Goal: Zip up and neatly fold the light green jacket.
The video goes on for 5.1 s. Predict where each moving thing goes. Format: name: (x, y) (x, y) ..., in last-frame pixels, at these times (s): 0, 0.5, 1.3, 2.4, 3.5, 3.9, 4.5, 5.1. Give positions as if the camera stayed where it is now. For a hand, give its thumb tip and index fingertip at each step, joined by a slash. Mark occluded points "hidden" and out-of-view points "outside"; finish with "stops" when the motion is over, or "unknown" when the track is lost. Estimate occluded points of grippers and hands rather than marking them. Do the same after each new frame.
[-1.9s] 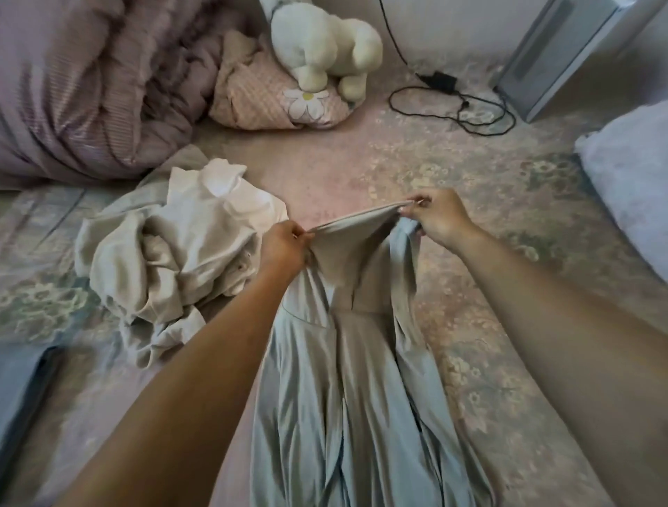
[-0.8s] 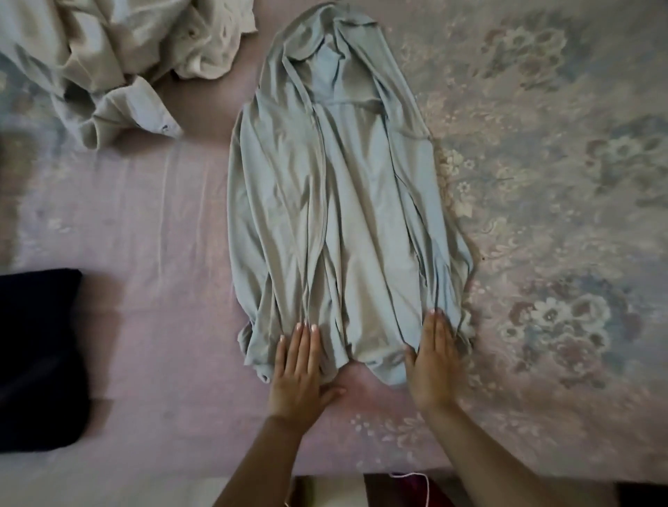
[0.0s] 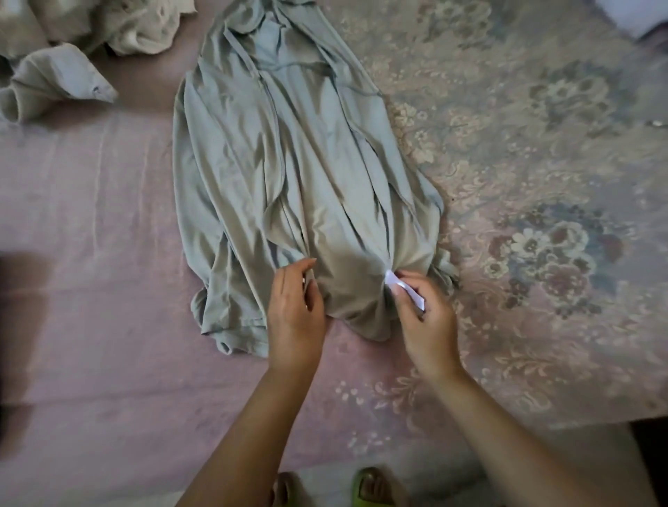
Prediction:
light green hooded zip jacket: (311, 188) (304, 245) (308, 271) (285, 280) (281, 291) (286, 279) (285, 292) (290, 283)
left hand: (309, 279)/(309, 258) (326, 295)/(329, 283) (305, 288)/(310, 284) (328, 313)/(332, 322) (316, 320)/(315, 314) (322, 310)/(319, 300) (319, 327)/(320, 315) (323, 325)/(319, 318)
right hand: (395, 281)/(390, 279) (404, 288)/(411, 262) (419, 280)/(416, 287) (336, 314)/(345, 326) (311, 336)/(312, 325) (332, 313)/(332, 325) (342, 327)/(336, 299) (351, 303)/(359, 325)

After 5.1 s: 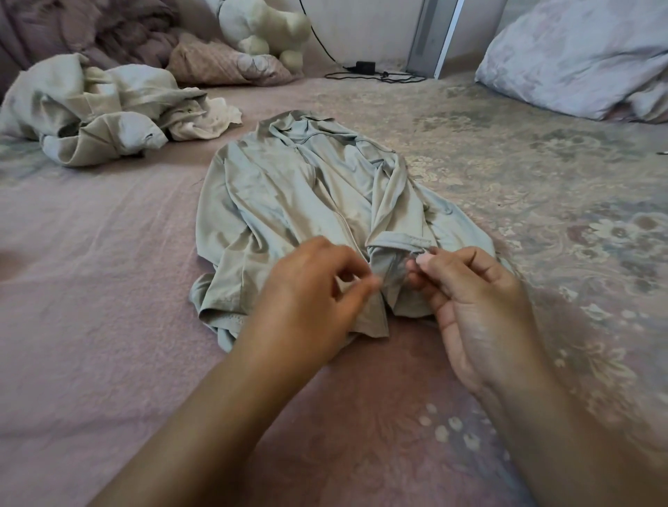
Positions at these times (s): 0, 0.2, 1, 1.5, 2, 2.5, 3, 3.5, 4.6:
light green hooded zip jacket: (330, 209) (331, 211) (331, 206) (335, 211) (337, 213) (340, 208) (340, 208) (342, 213) (340, 195)
left hand: (382, 269)/(372, 275) (392, 335)/(378, 301) (366, 254)/(365, 254) (365, 251)/(362, 265) (361, 255)/(360, 270) (369, 263)/(365, 279) (371, 274)/(367, 282) (378, 280)/(377, 278) (373, 281)/(392, 292)
right hand: (416, 259)/(438, 266) (415, 257)/(434, 258) (409, 258)/(414, 261) (402, 261)/(418, 270) (403, 262)/(415, 275) (401, 265)/(414, 279) (398, 272)/(405, 282) (406, 276)/(404, 282) (385, 294)/(388, 292)

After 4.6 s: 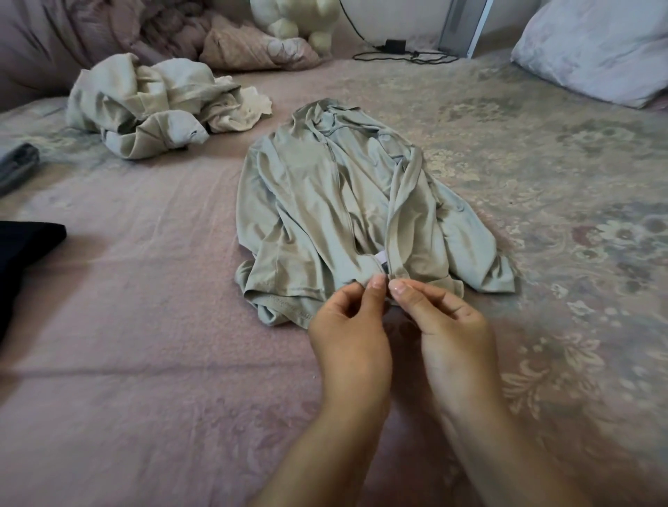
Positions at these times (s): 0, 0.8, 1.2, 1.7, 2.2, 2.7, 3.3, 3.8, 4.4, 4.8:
light green hooded zip jacket: (357, 204) (349, 209) (346, 209) (344, 208) (342, 209) (345, 210) stops
left hand: (382, 274)/(396, 284) (360, 296)/(367, 326) (369, 301)/(376, 315) (369, 311)/(371, 334) (343, 272)/(375, 290) (373, 272)/(370, 290) (364, 272)/(388, 283) (364, 273)/(370, 288) (358, 266)/(367, 285) (352, 263)/(381, 283)
right hand: (390, 285)/(392, 284) (383, 291)/(383, 288) (373, 290)/(368, 293) (378, 254)/(378, 259) (370, 269)/(367, 275) (380, 287)/(378, 290) (365, 294)/(374, 259) (369, 284)/(371, 282) (369, 267)/(379, 261) (383, 272)/(384, 271)

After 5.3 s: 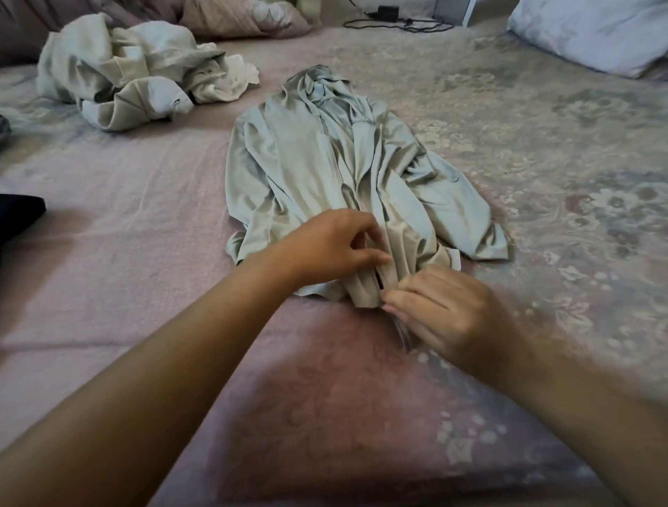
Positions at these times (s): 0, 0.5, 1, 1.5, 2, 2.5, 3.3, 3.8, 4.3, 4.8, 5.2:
light green hooded zip jacket: (350, 183) (345, 191) (344, 197) (342, 191) (343, 190) (346, 189) (351, 194) stops
left hand: (392, 258)/(381, 244) (383, 272)/(397, 248) (378, 261)/(383, 224) (397, 271)/(396, 272) (393, 264)/(392, 264) (379, 253)/(379, 249) (376, 253)/(374, 242) (390, 259)/(394, 256) (362, 252)/(370, 250) (362, 256)/(363, 254) (367, 273)/(362, 256)
right hand: (389, 290)/(391, 291) (394, 301)/(396, 303) (398, 304)/(399, 302) (411, 263)/(405, 259) (409, 257)/(404, 252) (417, 248)/(411, 246) (437, 261)/(428, 257) (436, 283)/(429, 276) (437, 288)/(434, 283) (429, 293)/(426, 288) (430, 299)/(420, 297)

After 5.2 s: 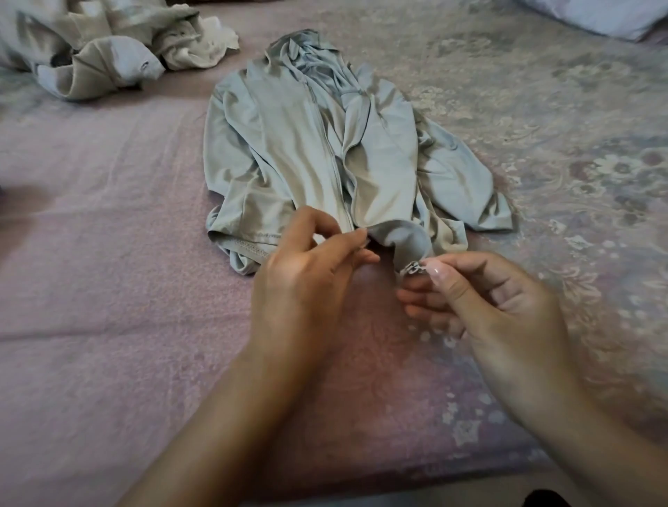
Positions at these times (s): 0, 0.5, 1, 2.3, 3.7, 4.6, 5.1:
light green hooded zip jacket: (342, 160) (343, 162) (337, 162) (342, 172) (337, 177) (333, 177) (330, 180)
left hand: (363, 245)/(356, 227) (355, 258)/(325, 233) (369, 259)/(371, 259) (393, 271)/(388, 277) (387, 281)/(348, 318) (371, 302)/(380, 321) (377, 308)/(379, 330)
right hand: (434, 270)/(422, 269) (420, 284)/(406, 283) (409, 285)/(409, 273) (404, 285)/(404, 275) (390, 283)/(372, 289) (383, 293)/(383, 284) (381, 284)/(384, 295)

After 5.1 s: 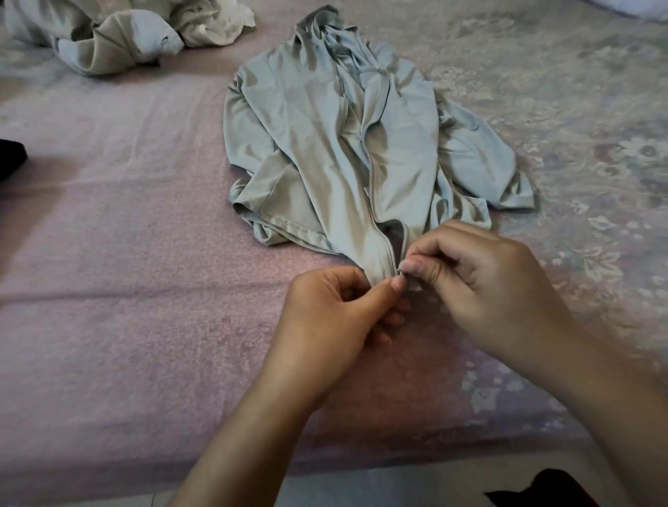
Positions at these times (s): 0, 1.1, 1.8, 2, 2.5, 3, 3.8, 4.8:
light green hooded zip jacket: (363, 144) (351, 143) (354, 157) (358, 145) (352, 147) (346, 146) (355, 139) (348, 144)
left hand: (401, 277)/(402, 299) (418, 285)/(403, 203) (410, 155)/(381, 196) (402, 141)/(371, 111) (390, 169)/(365, 187) (368, 161)/(367, 165) (365, 222)/(346, 133) (155, 182)/(174, 198)
right hand: (407, 252)/(408, 264) (364, 178)/(368, 182) (354, 101)/(358, 104) (356, 101)/(358, 104) (348, 49)/(349, 51) (338, 38)/(340, 39) (447, 278)/(404, 205) (514, 190)/(503, 149)

